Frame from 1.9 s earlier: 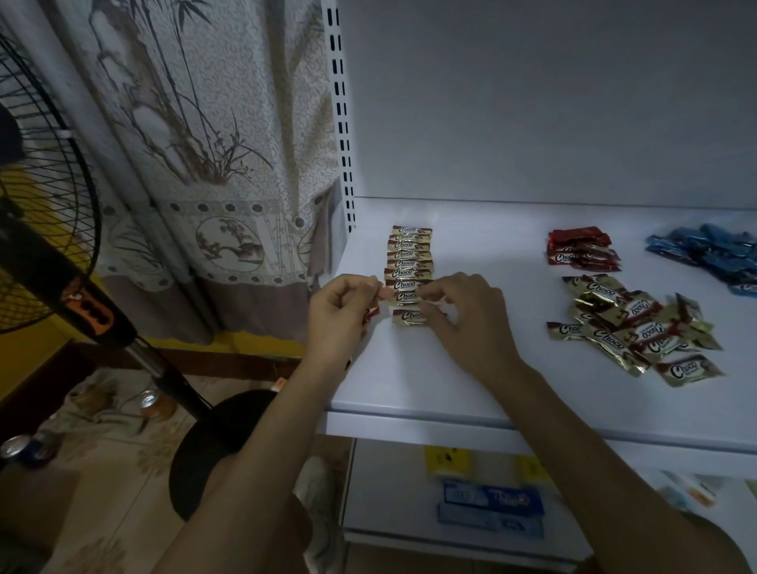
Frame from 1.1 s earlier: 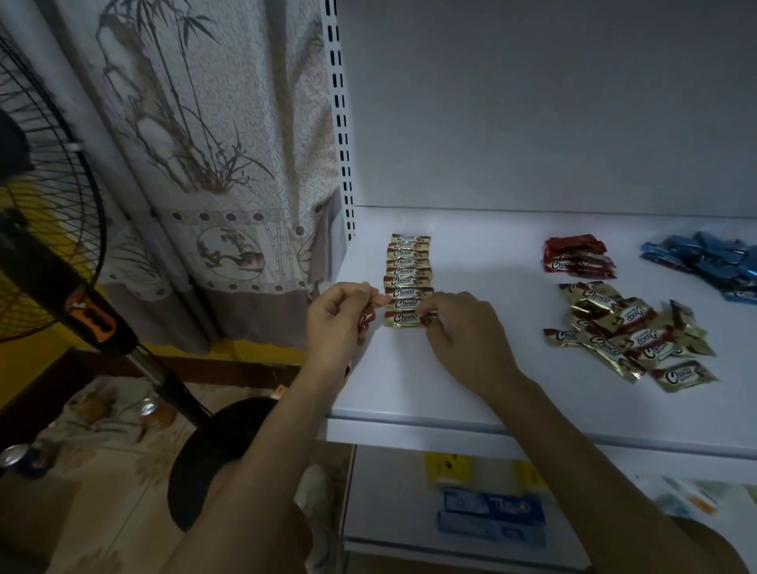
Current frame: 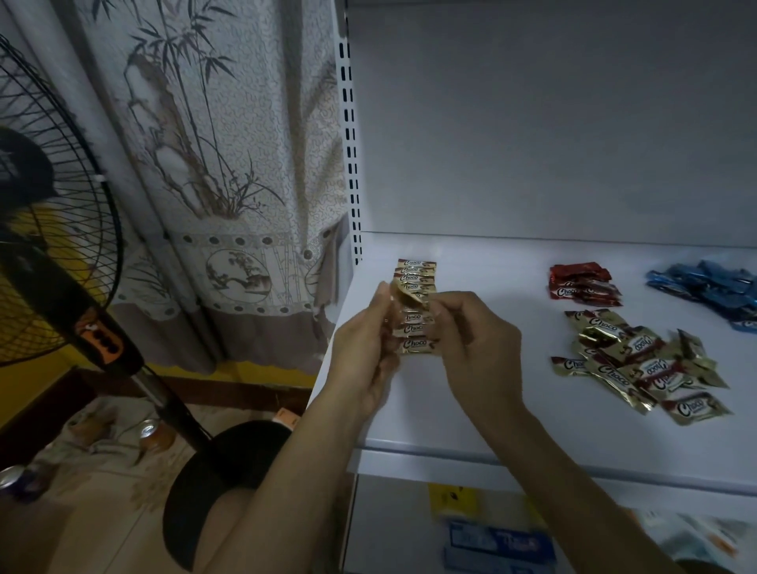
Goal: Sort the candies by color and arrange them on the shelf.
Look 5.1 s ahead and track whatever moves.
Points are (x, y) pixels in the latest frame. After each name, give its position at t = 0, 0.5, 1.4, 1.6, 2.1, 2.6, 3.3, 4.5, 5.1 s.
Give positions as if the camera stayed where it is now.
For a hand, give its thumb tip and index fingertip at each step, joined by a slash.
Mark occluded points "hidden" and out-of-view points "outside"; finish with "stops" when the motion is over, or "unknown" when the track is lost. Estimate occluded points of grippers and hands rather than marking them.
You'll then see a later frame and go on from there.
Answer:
gold Choco candy: (410, 297) (421, 314) (420, 356) (420, 353) (420, 357) stops
gold Choco candy: hidden hidden hidden hidden hidden (374, 336) (407, 344) (416, 363) (412, 372)
left hand: (389, 289)/(405, 307) (399, 294)/(427, 301) (419, 359)/(412, 339) (414, 354)/(409, 328) (405, 345)/(390, 314) (352, 307)/(373, 295) (376, 310)/(385, 309) (401, 350)/(395, 368) (354, 326)/(368, 301)
right hand: (437, 304)/(426, 299) (427, 316)/(421, 311) (438, 356)/(437, 327) (439, 360)/(428, 339) (426, 364)/(424, 342) (416, 332)/(420, 334) (425, 335)/(417, 335) (415, 376)/(416, 350) (413, 366)/(418, 343)

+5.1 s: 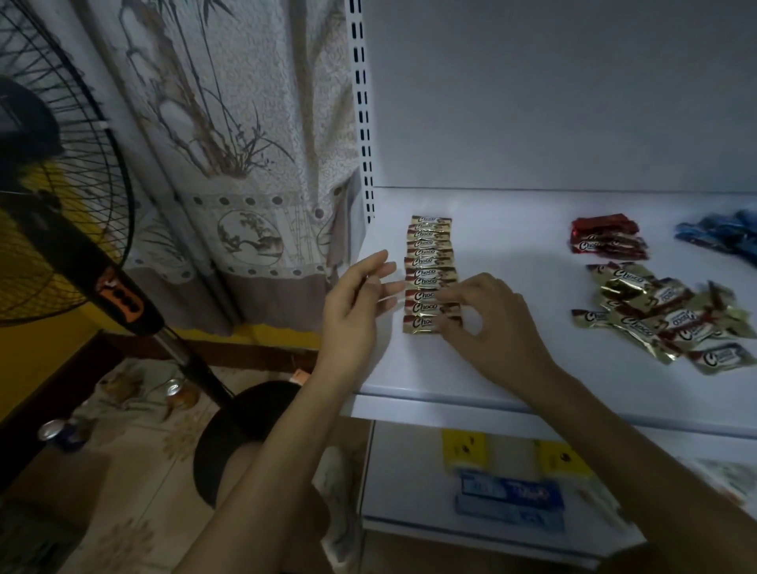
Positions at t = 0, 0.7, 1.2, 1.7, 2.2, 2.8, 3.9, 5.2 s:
gold Choco candy: hidden (445, 281) (440, 301) (431, 339) (442, 336) (434, 335) stops
handful of gold Choco candies: hidden hidden hidden hidden hidden (650, 300) (650, 294) (513, 257)
left hand: (369, 277)/(383, 252) (427, 255)/(441, 256) (414, 286)/(419, 297) (415, 322)/(412, 319) (423, 308)/(418, 296) (708, 346)/(634, 258) (675, 295)/(646, 282) (487, 230)/(509, 247)
right hand: (429, 318)/(434, 296) (462, 289)/(447, 270) (473, 292)/(468, 284) (449, 329)/(450, 323) (468, 312)/(471, 314) (673, 280)/(646, 265) (666, 271)/(655, 262) (582, 202)/(573, 198)

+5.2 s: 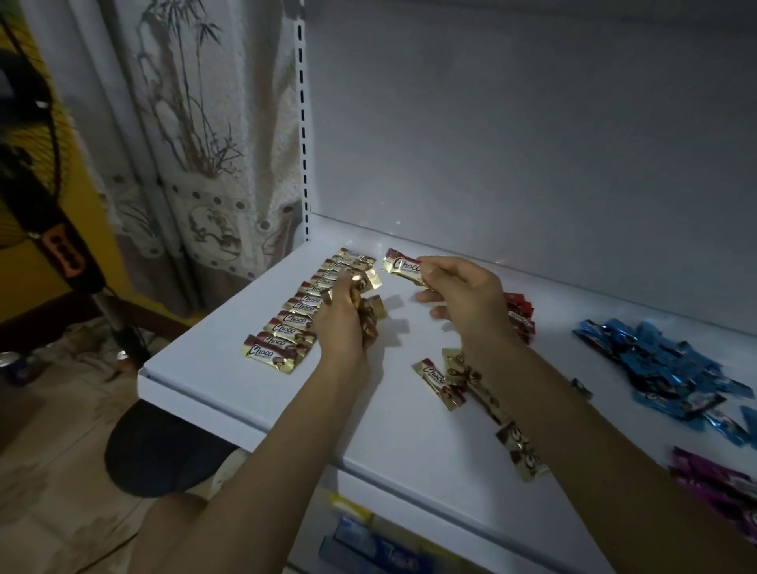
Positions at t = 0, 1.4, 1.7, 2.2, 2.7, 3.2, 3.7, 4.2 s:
handful of gold Choco candies: (365, 303) (384, 309) (385, 315) (390, 326) (385, 322) stops
gold Choco candy: (405, 267) (380, 263) (386, 264) stops
gold Choco candy: hidden hidden hidden (391, 282) (404, 276) (407, 320) (392, 295) (382, 269)
left hand: (348, 272)/(363, 292) (365, 273)/(389, 295) (361, 268)/(388, 291) (386, 275)/(406, 294) (376, 275)/(395, 288) (368, 275)/(390, 291) stops
right hand: (428, 267)/(420, 262) (403, 287)/(392, 268) (391, 250)/(381, 275) (409, 286)/(408, 277) (421, 283)/(417, 273) (408, 299)/(390, 303) (393, 300)/(399, 293) (390, 266)/(386, 265)

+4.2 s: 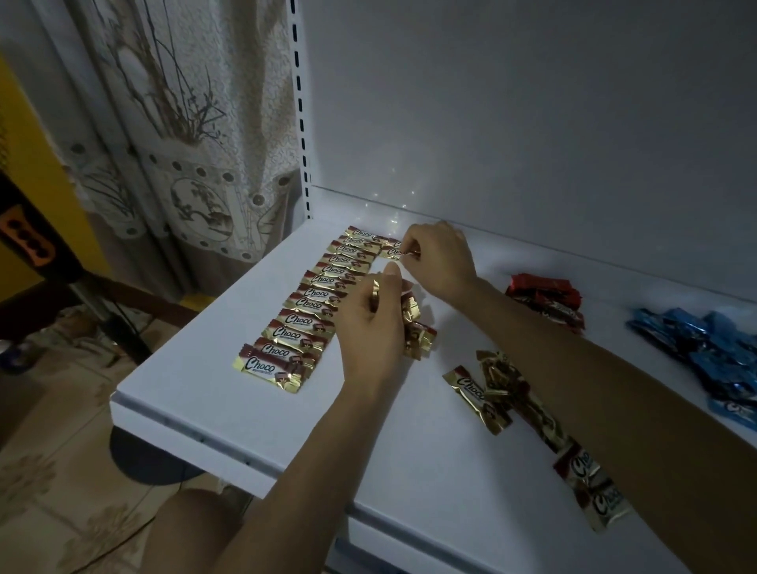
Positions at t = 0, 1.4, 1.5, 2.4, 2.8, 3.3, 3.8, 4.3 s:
handful of gold Choco candies: (409, 318) (408, 314) (411, 318) (395, 300) stops
gold Choco candy: hidden (442, 279) (435, 281) (427, 274) (411, 293) (398, 262) (395, 268) (395, 268)
left hand: (386, 266)/(409, 289) (425, 281)/(417, 320) (431, 284)/(433, 316) (397, 267)/(405, 292) (385, 262)/(402, 290) (384, 261)/(403, 286) (371, 261)/(394, 287) (409, 268)/(416, 309)
right hand: (407, 248)/(403, 247) (454, 290)/(455, 278) (455, 285)/(451, 278) (429, 265)/(422, 248) (407, 295)/(411, 284) (404, 262)/(397, 255) (414, 241)/(404, 269) (446, 267)/(443, 272)

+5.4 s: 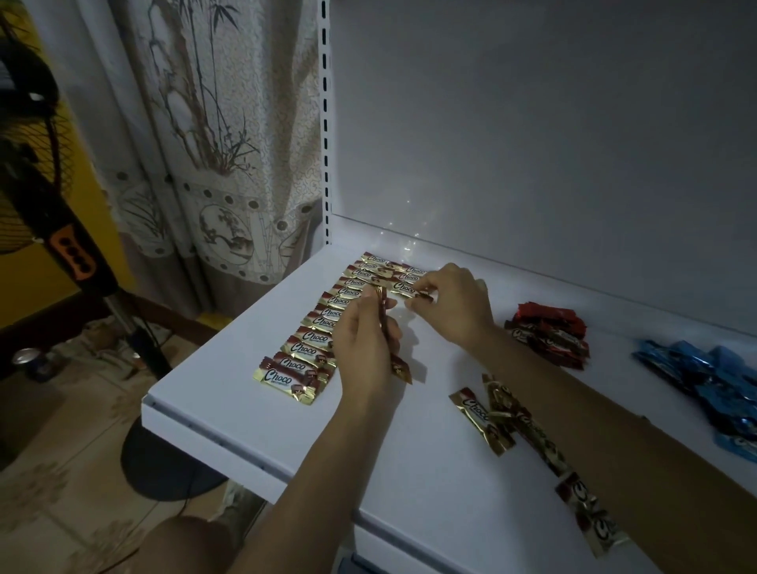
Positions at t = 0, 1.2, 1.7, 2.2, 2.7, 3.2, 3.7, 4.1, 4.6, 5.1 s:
handful of gold Choco candies: (389, 327) (395, 313) (395, 318) hidden hidden hidden hidden hidden hidden hidden
gold Choco candy: hidden (425, 341) (441, 320) (418, 301) (398, 303) hidden hidden hidden hidden hidden
gold Choco candy: hidden hidden hidden (364, 300) (353, 297) (399, 313) (435, 315) (423, 319) (433, 316) (384, 310)
left hand: (364, 288)/(397, 306) (381, 291)/(409, 320) (419, 304)/(425, 332) (366, 300)/(385, 315) (354, 313)/(363, 308) (416, 307)/(417, 294) (420, 315)/(418, 300) (421, 315)/(417, 289) (419, 312)/(417, 298) (344, 324)/(345, 314)
right hand: (407, 294)/(412, 284) (448, 340)/(443, 350) (449, 325)/(455, 309) (413, 317)/(423, 296) (395, 307)/(398, 289) (415, 284)/(408, 295) (451, 309)/(449, 294) (436, 317)/(434, 296) (435, 326)/(433, 311) (382, 307)/(385, 299)

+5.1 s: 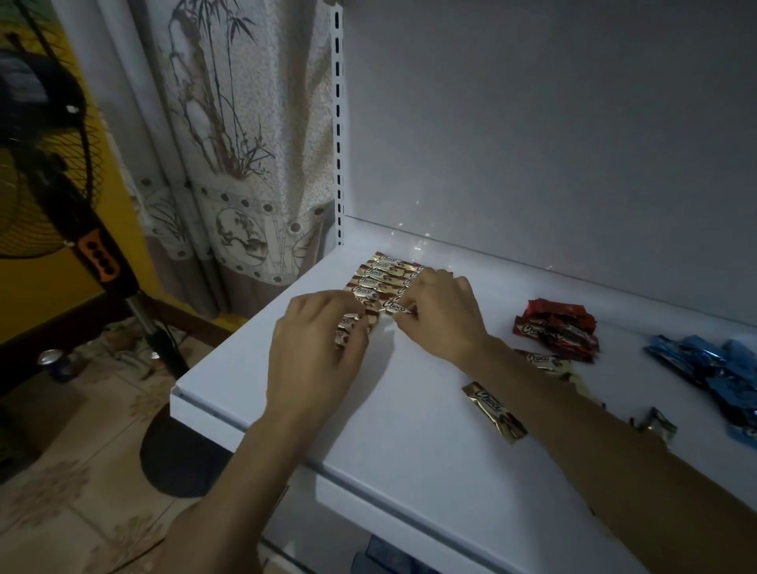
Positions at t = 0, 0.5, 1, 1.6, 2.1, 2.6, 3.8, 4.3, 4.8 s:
bunch of gold Choco candies: hidden (516, 395) (567, 435) (554, 420) (531, 403) (511, 375) (446, 365) (433, 369) (362, 369)
gold Choco candy: hidden hidden hidden hidden hidden hidden (510, 352) (494, 346) (445, 363)
left hand: (361, 318)/(361, 309) (534, 427)/(506, 344) (619, 500)/(570, 360) (620, 477)/(559, 372) (573, 420)/(555, 372) (537, 362)/(528, 373) (467, 308)/(469, 327) (469, 343)/(467, 355) (387, 325)/(388, 344)
right hand: (395, 303)/(397, 296) (518, 339)/(509, 335) (578, 405)/(556, 395) (587, 394)/(556, 392) (596, 385)/(568, 387) (598, 385)/(574, 377) (514, 362)/(524, 339) (510, 352)/(507, 338) (438, 348)/(440, 333)

